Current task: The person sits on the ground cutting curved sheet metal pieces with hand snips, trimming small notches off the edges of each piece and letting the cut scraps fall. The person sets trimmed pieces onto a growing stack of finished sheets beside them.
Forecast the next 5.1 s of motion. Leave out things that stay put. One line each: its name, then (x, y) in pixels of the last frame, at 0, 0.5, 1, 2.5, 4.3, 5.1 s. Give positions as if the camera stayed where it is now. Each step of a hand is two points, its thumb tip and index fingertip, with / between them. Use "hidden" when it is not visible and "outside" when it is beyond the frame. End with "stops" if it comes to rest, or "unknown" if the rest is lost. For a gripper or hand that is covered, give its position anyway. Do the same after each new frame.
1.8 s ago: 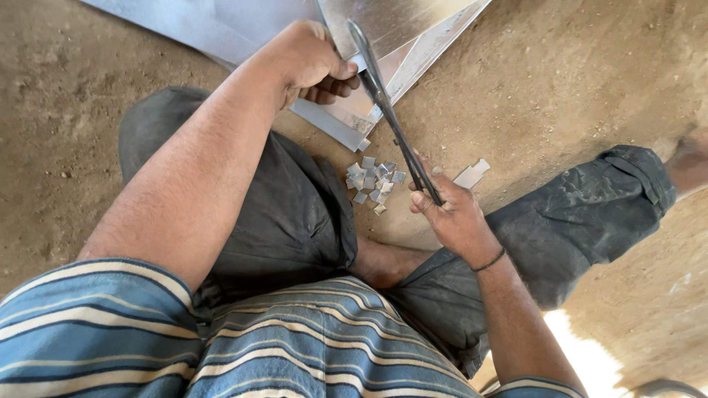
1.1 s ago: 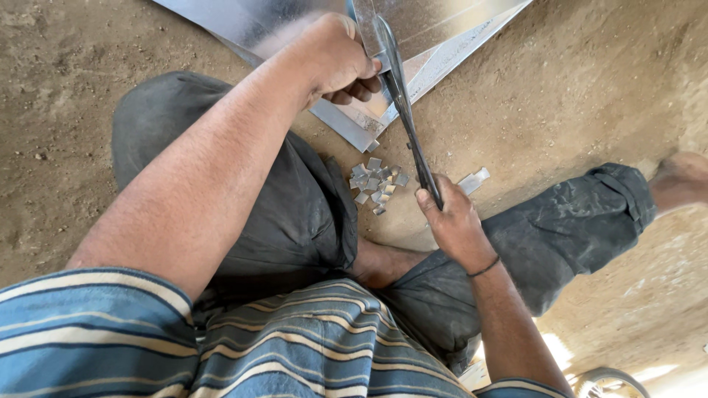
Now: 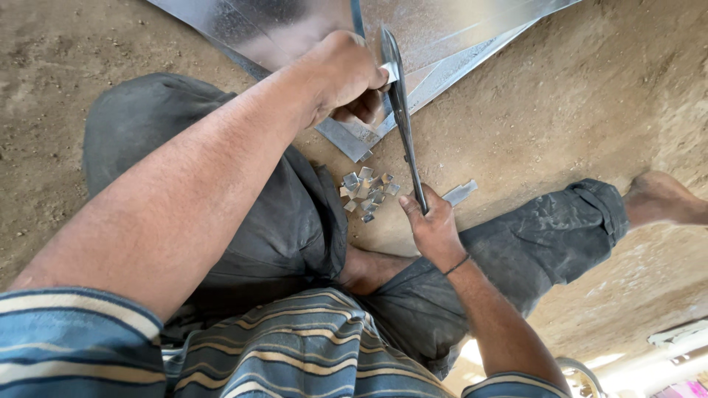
metal hand snips: (404, 119) (390, 133) (415, 192) (436, 207) (511, 164) (505, 179)
fan-shaped metal sheet: (442, 28) outside (554, 35) (680, 328) hidden hidden
fan-shaped metal sheet: (277, 28) (277, 28) (277, 28) (277, 28) (277, 28) outside
left hand: (384, 71)/(385, 92) (400, 41)/(385, 86) (350, 77)/(360, 114) (426, 39)/(409, 42) (362, 166)/(361, 86) outside
right hand: (402, 199)/(409, 206) (384, 228)/(385, 216) (391, 243)/(394, 220) (405, 209)/(404, 187) (444, 149)/(475, 139) (421, 191)/(458, 180)

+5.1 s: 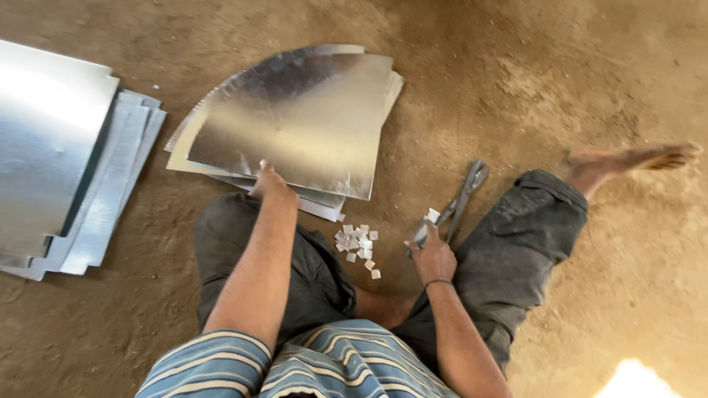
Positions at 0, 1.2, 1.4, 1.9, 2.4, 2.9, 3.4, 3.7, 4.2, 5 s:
notched metal gauge strip: (425, 230) (417, 248) (397, 263) (383, 274) (343, 271) (345, 237) (350, 286) (397, 265) (387, 266) (416, 230)
fan-shaped metal sheet: (304, 127) (261, 118) (230, 208) (218, 205) (206, 200) (203, 206) (221, 196) (222, 189) (227, 178) (321, 115)
left hand: (269, 148)/(251, 167) (272, 169)/(276, 165) (290, 256)/(295, 242) (309, 258)/(324, 253) (313, 261)/(329, 259) (309, 258)/(325, 254) (313, 236)/(335, 236) (312, 236)/(332, 234) (315, 235)/(331, 231) (365, 177)/(366, 182)
right hand: (411, 243)/(433, 224) (422, 239)/(420, 228) (397, 244)/(395, 237) (343, 280)/(334, 269) (341, 264)/(330, 257) (343, 233)/(331, 228) (336, 254)/(348, 250) (385, 234)/(396, 231) (377, 237)/(388, 234) (438, 247)/(463, 244)

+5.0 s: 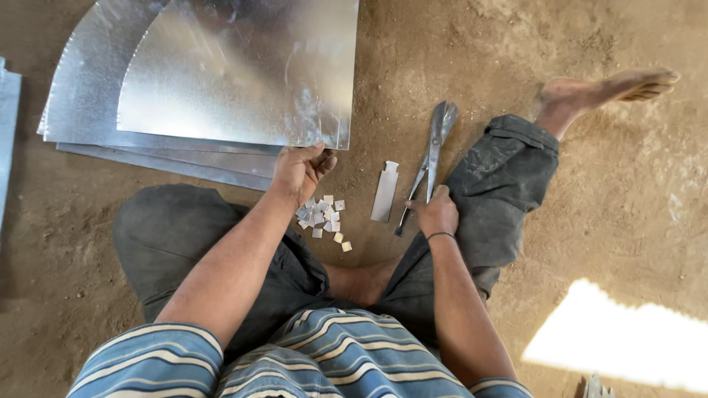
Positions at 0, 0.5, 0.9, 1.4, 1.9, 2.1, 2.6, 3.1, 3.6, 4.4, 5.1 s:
metal hand snips: (431, 160) (385, 195) (364, 183) (363, 179) (364, 179) (364, 178) (366, 181) (365, 182) (361, 179) (308, 172) (306, 168)
fan-shaped metal sheet: (249, 72) (257, 91) (253, 104) (250, 113) (249, 114) (250, 116) (249, 119) (255, 122) (248, 119) (304, 79) (295, 98)
left hand: (320, 139)/(323, 145) (338, 133)/(346, 139) (339, 134)/(348, 140) (340, 134)/(348, 140) (340, 134)/(349, 140) (340, 134)/(350, 140) (340, 136)/(348, 139) (339, 134)/(348, 139) (339, 133)/(344, 144) (264, 127)/(266, 134) (266, 123)/(268, 132)
right hand: (408, 202)/(432, 196) (372, 261)/(381, 224) (354, 255)/(365, 213) (354, 252)/(366, 213) (353, 250)/(367, 212) (353, 243)/(364, 215) (348, 240)/(351, 244) (346, 240)/(355, 249) (351, 241)/(355, 240) (336, 226)/(334, 204) (318, 220)/(322, 190)

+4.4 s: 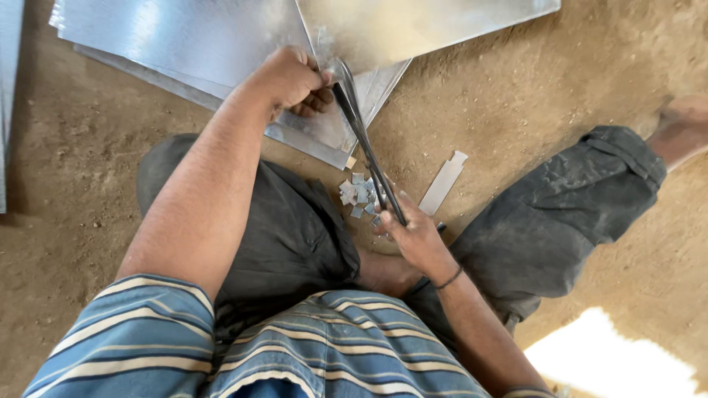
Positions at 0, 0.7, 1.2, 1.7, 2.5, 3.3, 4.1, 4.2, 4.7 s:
metal hand snips: (363, 138) (355, 126) (354, 122) (351, 123) (405, 213) (416, 190) stops
notched metal gauge strip: (442, 184) (442, 184) (442, 184) (442, 184) (442, 184) (440, 181) (439, 231) (424, 247) (355, 317)
fan-shaped metal sheet: (398, 24) (379, 49) (376, 56) (377, 58) outside outside (156, 119) (121, 188) (106, 213)
left hand: (330, 76)/(329, 86) (334, 74)/(334, 85) (335, 77)/(337, 88) (329, 76)/(332, 89) (342, 100)/(336, 107) outside (147, 258)/(144, 224) (209, 296)/(213, 273) (275, 282)/(290, 280)
right hand: (384, 217)/(385, 187) (366, 205)/(377, 169) (363, 201)/(369, 201) (355, 201)/(362, 205) (396, 276)/(394, 250) (437, 189)/(457, 184) (456, 222)/(453, 207) (438, 240)/(434, 223) (350, 333)/(343, 330)

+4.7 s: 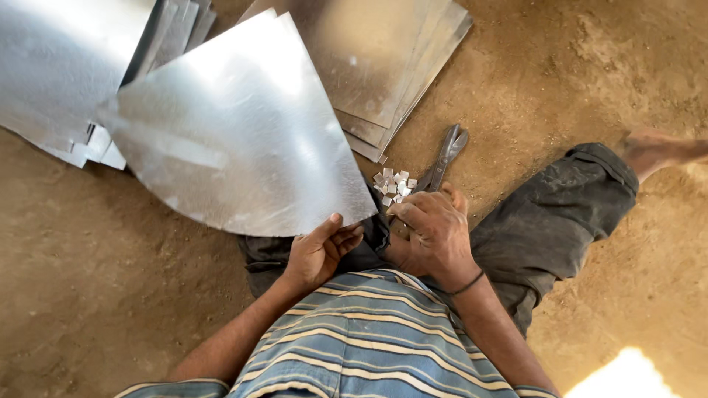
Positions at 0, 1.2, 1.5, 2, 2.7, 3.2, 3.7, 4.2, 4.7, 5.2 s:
notched metal gauge strip: (398, 223) (383, 233) (362, 207) (394, 141) (393, 161) (381, 115) (381, 116) (346, 191) (372, 135) (369, 159)
fan-shaped metal sheet: (238, 138) (239, 133) (239, 129) (229, 141) (275, 178) (250, 175) (247, 169) (241, 155) (250, 169) (259, 144)
left hand: (332, 218)/(343, 220) (338, 217)/(351, 218) (329, 217)/(348, 228) (217, 231)/(250, 192) (364, 120)/(361, 98) (360, 121)/(361, 103) (356, 121)/(359, 106) (332, 63)/(325, 53) (195, 230)/(156, 222) (266, 216)/(279, 215)
right hand: (396, 224)/(392, 212) (393, 244)/(387, 239) (361, 211)/(364, 196) (392, 155)/(391, 149) (397, 165)/(386, 158) (386, 104)/(381, 102) (392, 107)/(381, 105) (357, 188)/(345, 180) (369, 142)/(355, 135) (374, 158)/(367, 149)

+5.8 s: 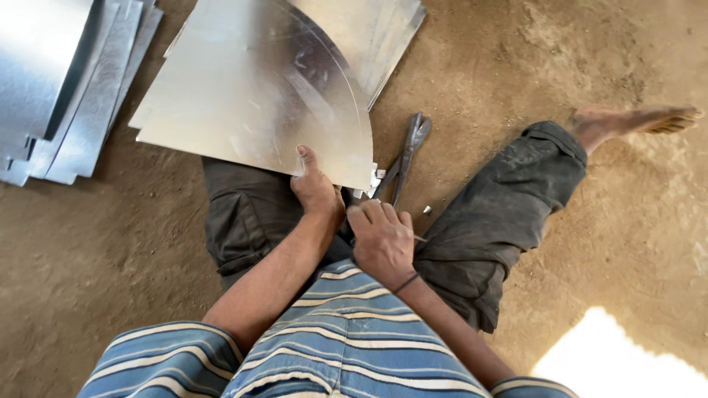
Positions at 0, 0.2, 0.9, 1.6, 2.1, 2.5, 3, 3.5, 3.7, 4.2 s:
metal hand snips: (403, 164) (403, 164) (403, 164) (403, 164) (418, 154) (415, 132) (407, 123) stops
notched metal gauge strip: (371, 210) (406, 221) (431, 205) (438, 187) (445, 174) stops
fan-shaped metal sheet: (260, 94) (267, 88) (271, 70) (286, 63) (322, 41) (317, 65) (319, 77) (319, 87) stops
left hand: (303, 149)/(316, 147) (339, 148)/(348, 147) (340, 140)/(354, 140) (356, 133)/(364, 137) (386, 95)/(387, 99) (386, 106)/(387, 108) stops
right hand: (365, 223)/(358, 210) (406, 195)/(413, 189) (432, 167)/(440, 166) (439, 167)/(462, 170) (406, 204)/(403, 200) (398, 218)/(399, 192) (392, 208)/(401, 184) (395, 200)/(394, 202) (388, 206)/(391, 208) (387, 202)/(393, 208)

